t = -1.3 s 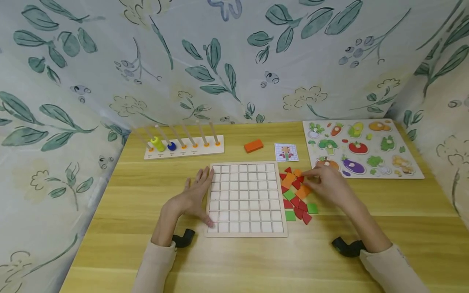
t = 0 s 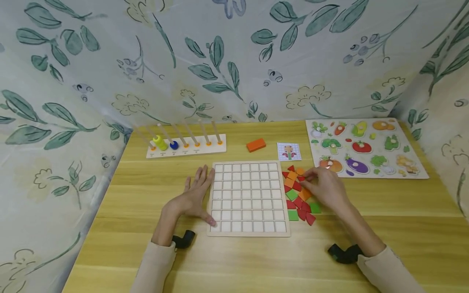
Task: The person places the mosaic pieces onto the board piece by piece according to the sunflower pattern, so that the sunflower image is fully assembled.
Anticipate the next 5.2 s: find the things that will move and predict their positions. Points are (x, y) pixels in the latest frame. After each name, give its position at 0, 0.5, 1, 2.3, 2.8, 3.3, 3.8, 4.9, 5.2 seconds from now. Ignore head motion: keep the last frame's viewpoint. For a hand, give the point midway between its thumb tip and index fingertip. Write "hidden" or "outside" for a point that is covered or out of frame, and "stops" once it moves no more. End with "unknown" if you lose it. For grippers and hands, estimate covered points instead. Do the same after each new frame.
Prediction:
red triangle tile: (301, 178) (302, 177) (286, 177) (256, 175) stops
right hand: (307, 181) (306, 181) (290, 179) (259, 177) (256, 177) (270, 174) (301, 178) stops

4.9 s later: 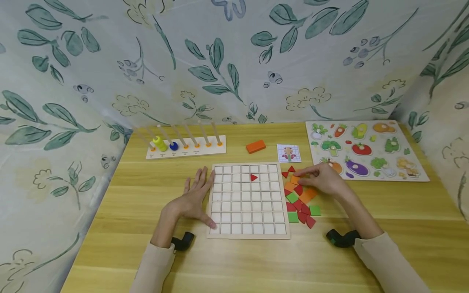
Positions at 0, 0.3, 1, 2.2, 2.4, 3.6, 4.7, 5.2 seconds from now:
orange square tile: (295, 180) (294, 180) (294, 180) (247, 177) stops
right hand: (300, 179) (299, 180) (298, 181) (252, 177) (251, 178) (298, 169) (298, 174) (295, 171)

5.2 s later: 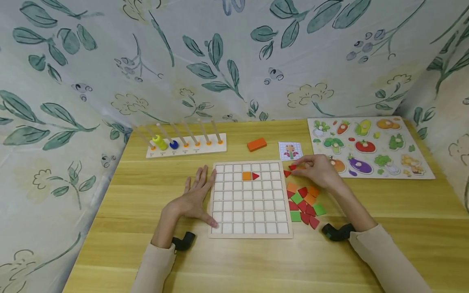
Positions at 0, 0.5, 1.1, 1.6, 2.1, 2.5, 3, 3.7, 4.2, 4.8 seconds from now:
red triangle tile: (292, 168) (258, 172) (239, 176) stops
right hand: (296, 169) (261, 174) (241, 177) (241, 178) (242, 176) (266, 170) (295, 180) (296, 182) stops

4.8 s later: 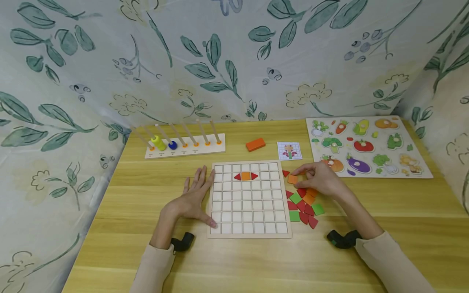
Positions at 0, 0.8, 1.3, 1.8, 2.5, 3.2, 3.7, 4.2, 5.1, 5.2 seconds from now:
orange square tile: (292, 179) (275, 180) (259, 184) stops
orange round tile: (302, 170) (302, 170) (302, 170) (302, 170) (302, 170) (302, 170) (302, 171) (299, 172) (283, 175) (274, 178)
right hand: (298, 181) (280, 181) (264, 186) (262, 186) (260, 186) (304, 172) (306, 172) (305, 173) (286, 177) (278, 179)

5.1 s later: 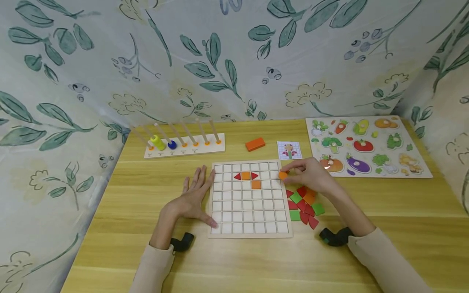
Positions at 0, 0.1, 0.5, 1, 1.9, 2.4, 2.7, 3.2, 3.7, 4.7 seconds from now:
orange round tile: (283, 175) (274, 177) (250, 183) (248, 184) stops
orange square tile: (313, 190) (313, 190) (313, 190) (313, 190) (313, 190) (313, 190) (313, 190) (313, 190) (309, 185) (306, 182)
right hand: (285, 177) (277, 179) (252, 186) (251, 186) (259, 182) (291, 174) (304, 180) (317, 191) (313, 186) (312, 184)

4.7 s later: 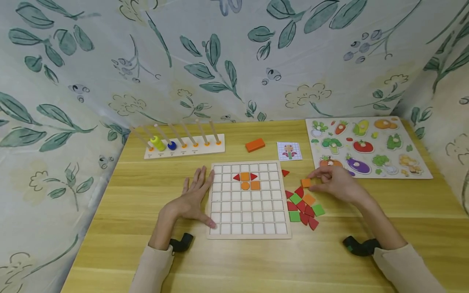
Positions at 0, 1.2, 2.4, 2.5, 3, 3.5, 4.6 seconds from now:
orange square tile: (306, 182) (238, 185) stops
right hand: (312, 184) (243, 188) (239, 187) (238, 187) (267, 184) (295, 186) (295, 190)

